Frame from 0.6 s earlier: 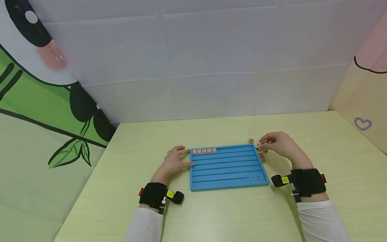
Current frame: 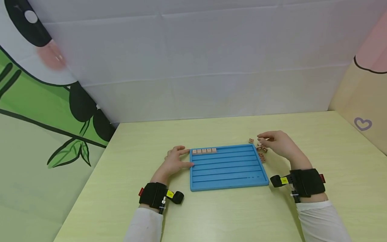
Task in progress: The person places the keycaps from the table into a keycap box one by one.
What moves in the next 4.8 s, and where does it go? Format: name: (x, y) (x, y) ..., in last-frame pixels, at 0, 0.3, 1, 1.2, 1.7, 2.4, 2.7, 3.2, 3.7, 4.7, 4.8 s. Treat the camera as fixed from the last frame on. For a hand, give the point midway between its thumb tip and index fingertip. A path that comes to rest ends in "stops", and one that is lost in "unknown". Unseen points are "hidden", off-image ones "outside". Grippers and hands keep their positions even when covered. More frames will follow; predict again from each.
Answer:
small beige keycap: (261, 140) (259, 139) (256, 141) (255, 142) (249, 141) (242, 141) (240, 142) (242, 140) (237, 139) (225, 144) (223, 145)
right hand: (253, 138) (251, 138) (247, 143) (245, 144) (242, 142) (235, 142) (232, 142) (231, 142) (229, 140) (217, 145) (216, 146)

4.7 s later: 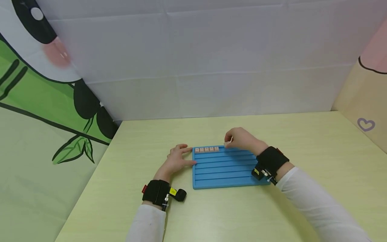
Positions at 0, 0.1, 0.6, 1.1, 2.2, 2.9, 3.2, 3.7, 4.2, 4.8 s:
right hand: (220, 145) (218, 145) (217, 148) (215, 148) (215, 147) (234, 138) (244, 137) (257, 140) (259, 147) (260, 151)

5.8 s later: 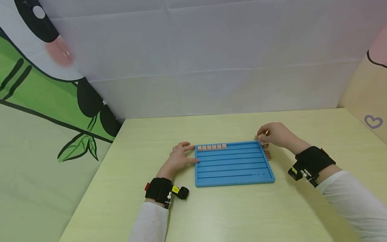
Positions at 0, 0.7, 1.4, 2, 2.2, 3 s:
small beige keycap: (262, 137) (246, 135) (229, 145) (229, 144) (229, 144) (228, 148)
right hand: (252, 138) (237, 135) (223, 145) (222, 145) (222, 144) (255, 135)

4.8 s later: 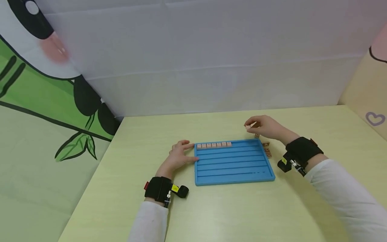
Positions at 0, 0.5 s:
small beige keycap: (248, 127) (240, 128)

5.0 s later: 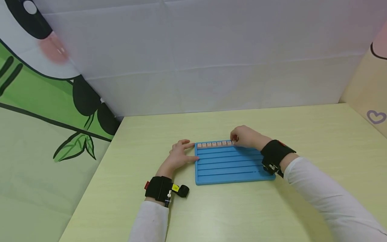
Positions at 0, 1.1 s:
right hand: (227, 143) (257, 139)

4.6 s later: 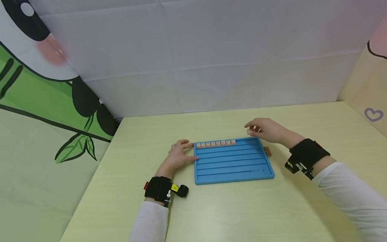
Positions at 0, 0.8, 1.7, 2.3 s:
wide beige keycap: (250, 131) (243, 137) (240, 140) (239, 142)
right hand: (241, 131) (235, 138) (233, 142) (233, 142)

